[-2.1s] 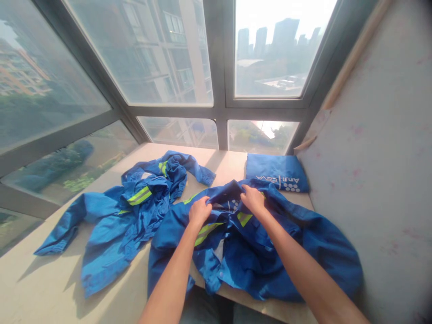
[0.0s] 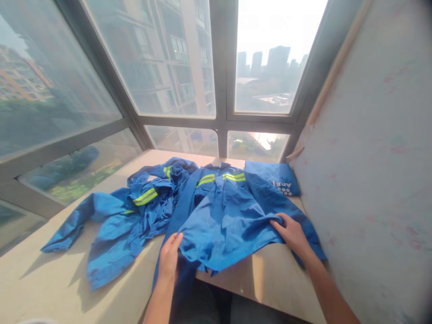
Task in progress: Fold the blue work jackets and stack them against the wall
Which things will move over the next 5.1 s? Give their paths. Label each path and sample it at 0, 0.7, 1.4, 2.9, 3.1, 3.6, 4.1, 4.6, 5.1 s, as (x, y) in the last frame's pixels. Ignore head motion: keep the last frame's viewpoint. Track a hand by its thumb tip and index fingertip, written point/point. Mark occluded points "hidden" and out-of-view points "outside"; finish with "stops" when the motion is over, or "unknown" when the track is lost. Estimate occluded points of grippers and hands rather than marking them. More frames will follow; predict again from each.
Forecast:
blue work jacket with yellow stripes: (226, 216) (227, 215) (228, 216) (227, 248) (229, 243) (222, 188) (213, 112) (226, 213) (226, 223)
left hand: (184, 233)/(184, 234) (199, 248)/(201, 239) (192, 236)/(193, 233) unknown
right hand: (272, 220)/(272, 221) (273, 238)/(277, 224) (279, 235)/(279, 225) (357, 271)/(343, 259) (347, 252)/(335, 245) unknown

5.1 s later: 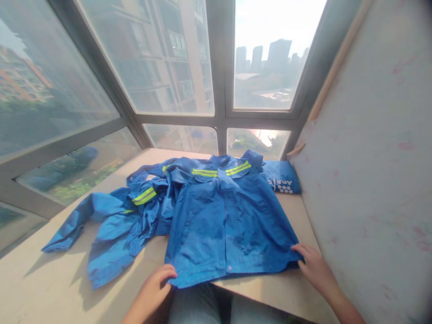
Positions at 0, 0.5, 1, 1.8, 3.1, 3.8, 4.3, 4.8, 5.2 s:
crumpled blue work jacket with yellow stripes: (130, 216) (130, 216) (130, 216) (130, 216) (116, 205) (106, 211) stops
left hand: (169, 285)/(176, 280) (214, 249)/(220, 238) (220, 257)/(228, 241) (220, 278)/(233, 254) (154, 199)/(150, 193) (135, 235)/(131, 245) unknown
right hand: (301, 261)/(289, 249) (229, 241)/(231, 238) (234, 236)/(230, 238) (230, 241)/(224, 240) (234, 235)/(226, 222) stops

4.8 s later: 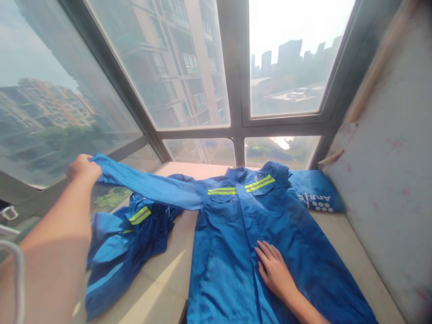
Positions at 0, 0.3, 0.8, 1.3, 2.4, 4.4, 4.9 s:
right hand: (262, 262)/(254, 248) (262, 262)/(254, 248) (263, 263)/(253, 248) (264, 263)/(254, 249) (264, 262)/(253, 247) (230, 300)/(226, 290) unknown

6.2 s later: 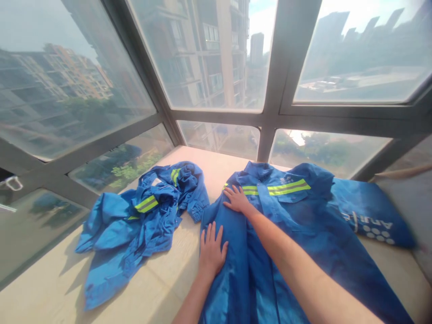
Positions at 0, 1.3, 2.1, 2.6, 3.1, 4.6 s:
blue work jacket with yellow stripes: (273, 248) (272, 252) (272, 252) (272, 252) (271, 239) (315, 289)
left hand: (225, 241)/(222, 225) (234, 250)/(233, 237) (286, 273)/(284, 251) (299, 271)/(298, 248) (302, 276)/(300, 249) (298, 271)/(297, 247)
right hand: (222, 202)/(222, 192) outside/(343, 312) (353, 320)/(342, 301) (340, 202)/(339, 194) (324, 170)/(326, 168) outside/(426, 166)

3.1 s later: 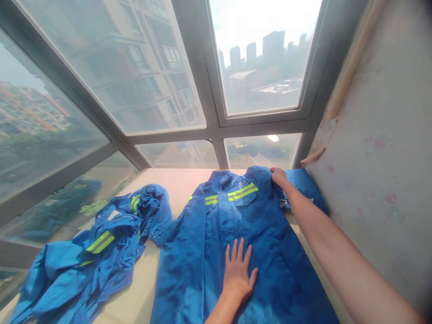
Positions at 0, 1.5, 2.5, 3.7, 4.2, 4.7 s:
blue work jacket with yellow stripes: (229, 243) (221, 280) (223, 252) (221, 259) (223, 269) (224, 268)
left hand: (255, 270)/(252, 244) (253, 265)/(251, 244) (250, 272)/(251, 261) (256, 312)/(246, 290) outside/(271, 302) outside/(263, 304)
right hand: (265, 168)/(267, 166) (305, 165)/(295, 159) (273, 211)/(273, 212) (297, 282)/(298, 269) (306, 311)/(301, 286) outside/(316, 310)

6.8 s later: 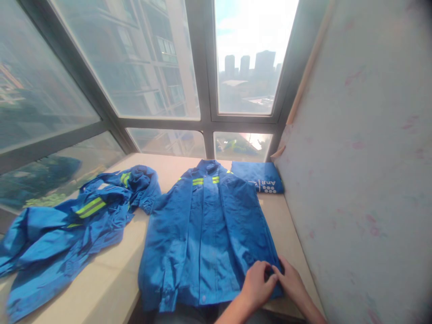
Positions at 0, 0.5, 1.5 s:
left hand: (275, 279)/(275, 273) (212, 252)/(213, 237) (212, 251)/(217, 245)
right hand: (275, 267)/(274, 258) (277, 267)/(275, 260) (272, 250)/(270, 245)

